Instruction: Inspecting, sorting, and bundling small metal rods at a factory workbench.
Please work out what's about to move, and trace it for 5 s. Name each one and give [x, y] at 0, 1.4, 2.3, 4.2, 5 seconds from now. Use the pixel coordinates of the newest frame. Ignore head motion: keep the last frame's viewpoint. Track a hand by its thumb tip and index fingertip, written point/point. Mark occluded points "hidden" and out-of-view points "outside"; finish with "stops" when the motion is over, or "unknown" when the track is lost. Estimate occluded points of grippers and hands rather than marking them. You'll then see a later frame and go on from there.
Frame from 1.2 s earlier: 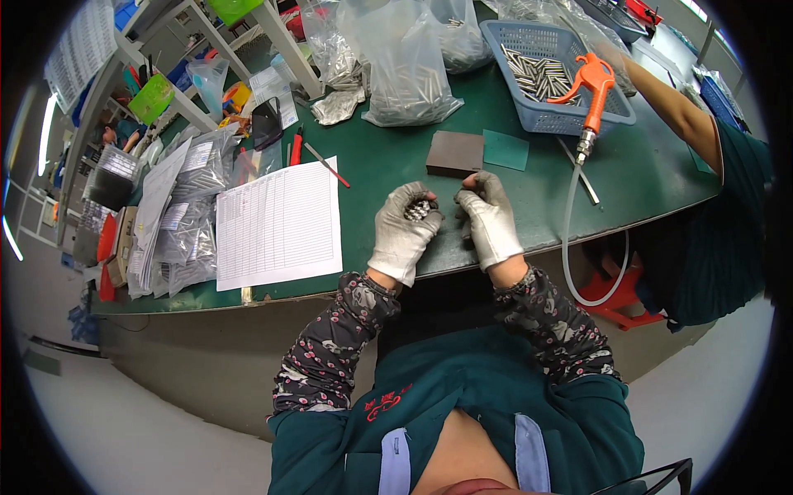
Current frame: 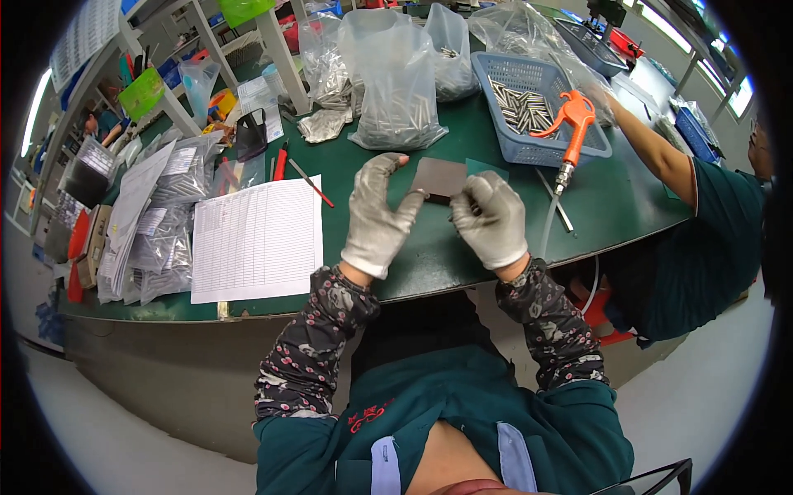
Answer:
bundle of small metal rods: [475, 208] hidden hidden hidden [459, 182]
brown sanding block: [439, 179] [433, 218] [432, 219] hidden [441, 213]
left hand: [434, 201]/[405, 156] [436, 234]/[427, 192] [437, 235]/[423, 193] stops
right hand: [458, 199]/[467, 195] [422, 199]/[424, 193] [421, 198]/[425, 192] [421, 199]/[431, 196] [439, 175]/[441, 175]

